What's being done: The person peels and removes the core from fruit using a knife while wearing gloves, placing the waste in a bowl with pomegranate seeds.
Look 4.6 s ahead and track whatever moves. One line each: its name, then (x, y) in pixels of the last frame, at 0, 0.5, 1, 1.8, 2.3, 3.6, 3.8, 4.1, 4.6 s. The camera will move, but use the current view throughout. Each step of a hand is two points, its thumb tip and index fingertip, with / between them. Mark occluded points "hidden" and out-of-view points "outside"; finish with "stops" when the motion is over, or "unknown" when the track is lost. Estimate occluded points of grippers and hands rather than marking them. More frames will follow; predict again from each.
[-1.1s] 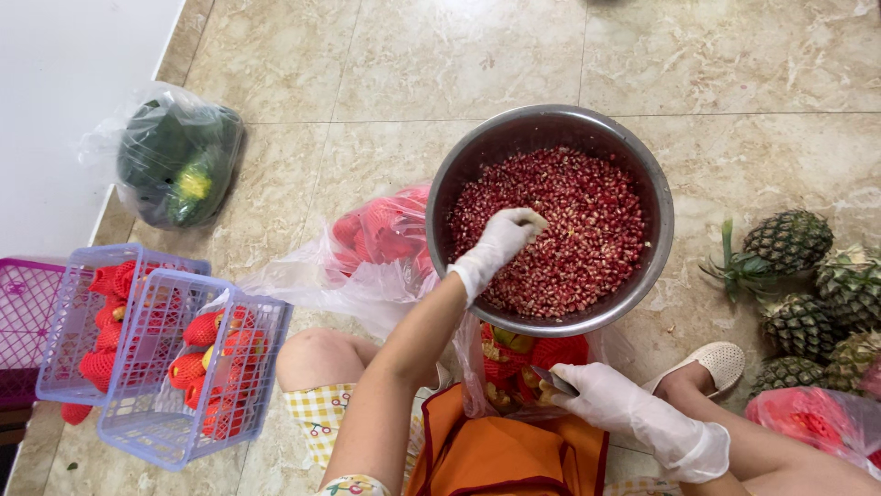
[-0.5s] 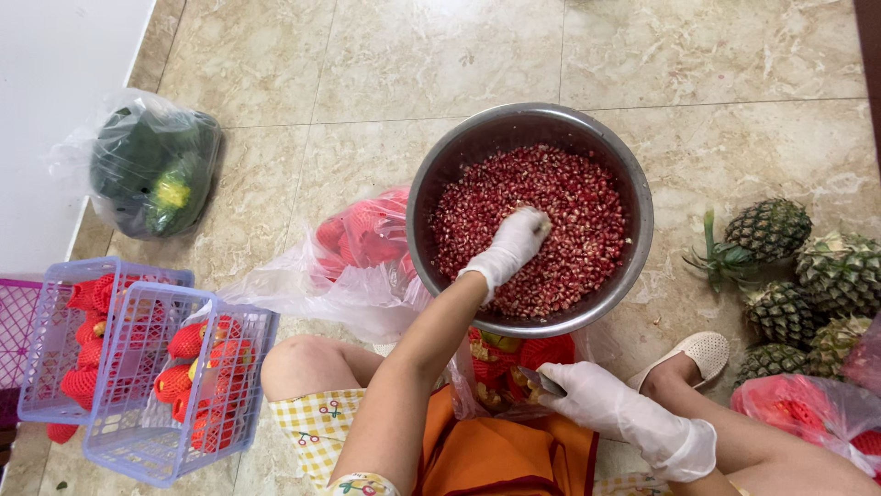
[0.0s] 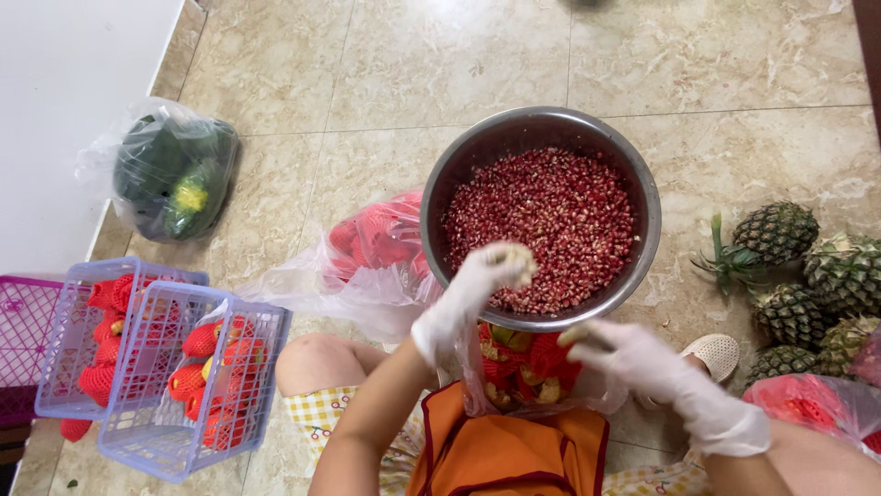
black-handled knife: (592, 340) (615, 329) (580, 295) (583, 295) (555, 307) hidden hidden (593, 370) (588, 367)
yellow pomegranate: hidden hidden hidden hidden (376, 284) (445, 295) (479, 280) (508, 278) (506, 277)
red foam fruit net: hidden hidden hidden hidden (385, 286) (503, 382) stops
pale pomegranate pith scraps: (522, 266) (484, 327) hidden hidden hidden hidden hidden hidden hidden
left hand: (515, 266)/(523, 268) (488, 337)/(489, 329) (421, 291)/(423, 292) (444, 257)/(423, 244) (380, 298)/(372, 273) (406, 284)/(448, 276) (445, 270)/(479, 254) (498, 290)/(505, 247) (521, 313)/(505, 244)
right hand: (573, 355)/(567, 344) (622, 255)/(587, 262) (581, 232)/(560, 259) (583, 251)/(562, 276) (529, 263)/(528, 264) (538, 406)/(527, 342) (536, 388)/(530, 347) (545, 312)/(543, 273) (541, 308)/(540, 282)

